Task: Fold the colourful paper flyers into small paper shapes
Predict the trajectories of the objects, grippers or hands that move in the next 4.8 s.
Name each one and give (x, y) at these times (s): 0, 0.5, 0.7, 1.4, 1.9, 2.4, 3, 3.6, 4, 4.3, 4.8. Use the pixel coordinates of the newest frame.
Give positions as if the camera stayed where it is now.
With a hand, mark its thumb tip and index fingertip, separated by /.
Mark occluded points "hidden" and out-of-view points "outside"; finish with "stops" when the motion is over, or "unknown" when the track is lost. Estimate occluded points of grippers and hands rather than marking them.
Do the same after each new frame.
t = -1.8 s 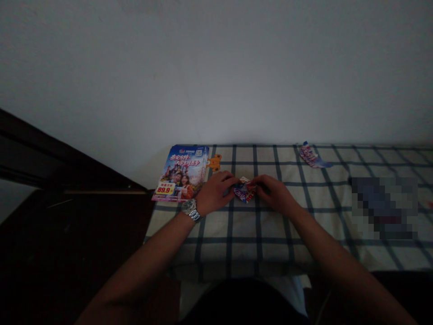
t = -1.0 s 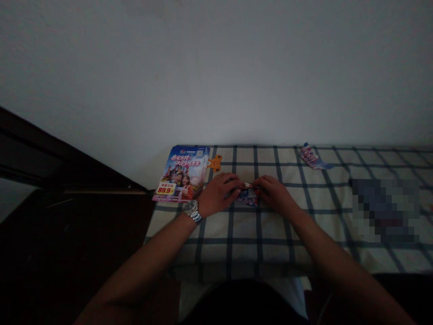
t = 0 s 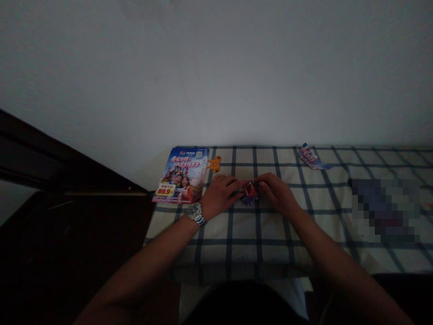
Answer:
right hand: (261, 185)/(254, 184) (254, 194)/(253, 186) (254, 193)/(251, 186) (254, 190)/(252, 177) (249, 194)/(247, 180) (249, 194)/(246, 180) (247, 193)/(245, 181) (251, 191)/(243, 182) (249, 192)/(242, 185) stops

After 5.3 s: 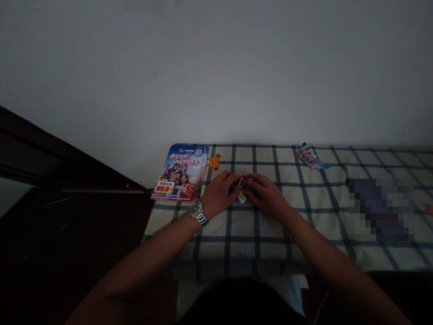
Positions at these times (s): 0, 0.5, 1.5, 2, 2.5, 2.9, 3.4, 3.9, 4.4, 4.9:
left hand: (239, 187)/(241, 180) (242, 190)/(243, 183) (248, 201)/(246, 182) (236, 192)/(246, 181) (237, 191)/(244, 182) (239, 192)/(245, 183) (240, 186)/(243, 181) (239, 187)/(243, 177) (236, 185)/(239, 173) (240, 189)/(237, 179)
right hand: (246, 193)/(241, 184) (251, 188)/(245, 183) (250, 188)/(245, 182) (251, 188)/(248, 182) (249, 197)/(245, 184) (249, 198)/(246, 182) (253, 188)/(250, 179) (253, 188)/(249, 184) (252, 187)/(251, 179) (252, 187)/(251, 180)

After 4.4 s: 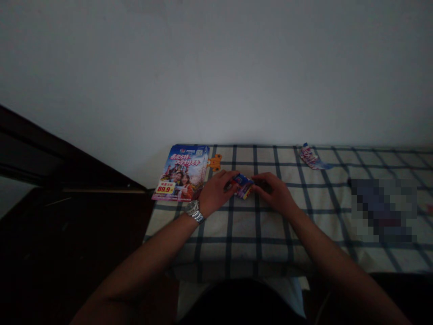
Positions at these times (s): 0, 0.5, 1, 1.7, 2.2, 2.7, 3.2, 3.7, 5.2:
left hand: (237, 185)/(240, 173) (241, 190)/(238, 180) (245, 193)/(244, 182) (244, 192)/(242, 182) (243, 190)/(241, 182) (240, 187)/(240, 176) (240, 187)/(242, 181) (241, 187)/(245, 181) (246, 191)/(246, 186)
right hand: (253, 188)/(252, 180) (253, 187)/(252, 180) (252, 186)/(252, 182) (248, 193)/(245, 180) (247, 193)/(244, 180) (248, 191)/(245, 181) (251, 189)/(244, 179) (252, 188)/(243, 180) (252, 187)/(247, 184)

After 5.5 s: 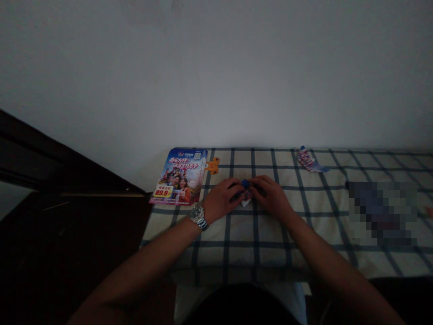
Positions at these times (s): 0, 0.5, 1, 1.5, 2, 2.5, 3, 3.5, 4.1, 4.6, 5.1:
left hand: (244, 197)/(246, 191) (246, 202)/(246, 190) (243, 201)/(247, 191) (243, 203)/(249, 192) (243, 202)/(249, 193) (244, 200)/(248, 183) (241, 192)/(243, 186) (240, 190)/(241, 186) (240, 190)/(241, 186) (240, 191)/(242, 187) (238, 186)/(236, 182)
right hand: (252, 189)/(246, 182) (251, 190)/(247, 188) (252, 189)/(249, 180) (252, 189)/(250, 180) (253, 188)/(251, 181) (252, 190)/(252, 184) (249, 192)/(250, 186) (251, 190)/(250, 188) (251, 190)/(249, 189) (250, 190)/(248, 191) (253, 188)/(251, 188)

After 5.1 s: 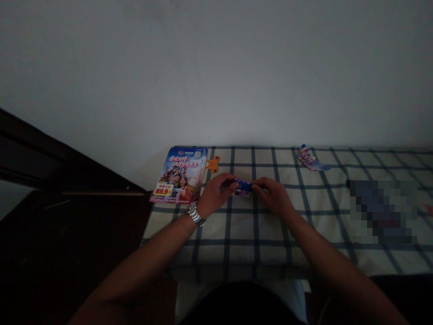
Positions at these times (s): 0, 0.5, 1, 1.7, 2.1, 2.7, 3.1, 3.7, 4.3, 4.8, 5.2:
small folded colourful flyer: (243, 189) (243, 190) (242, 190) (242, 192) (243, 192) (243, 194) (242, 198) (243, 195) stops
left hand: (238, 185)/(237, 181) (237, 183)/(235, 183) (236, 183)/(234, 185) (236, 185)/(235, 186) (237, 186)/(237, 187) (241, 190)/(242, 189) (243, 193)/(243, 193) (241, 190)/(242, 185) (238, 185)/(235, 187) stops
right hand: (253, 187)/(251, 187) (253, 187)/(251, 187) (252, 187)/(251, 188) (252, 189)/(250, 190) (251, 190)/(248, 189) (249, 192)/(248, 193) (248, 195)/(246, 195) (250, 191)/(249, 193) stops

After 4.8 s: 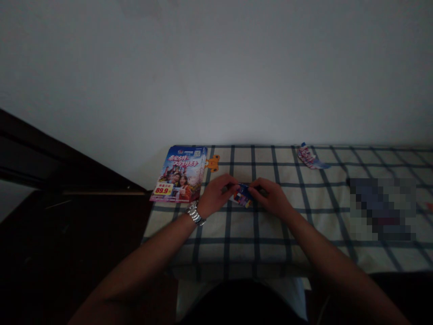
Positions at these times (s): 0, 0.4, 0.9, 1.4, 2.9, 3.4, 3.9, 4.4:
small folded colourful flyer: (244, 194) (244, 194) (246, 189) (246, 190) (248, 188) (248, 187) (248, 187) (247, 184)
right hand: (250, 191)/(249, 190) (250, 189)/(250, 191) (254, 184)/(254, 187) (254, 184)/(254, 186) (256, 181)/(255, 184) (258, 181)/(256, 183) (257, 180)/(256, 183) (257, 181)/(253, 177)

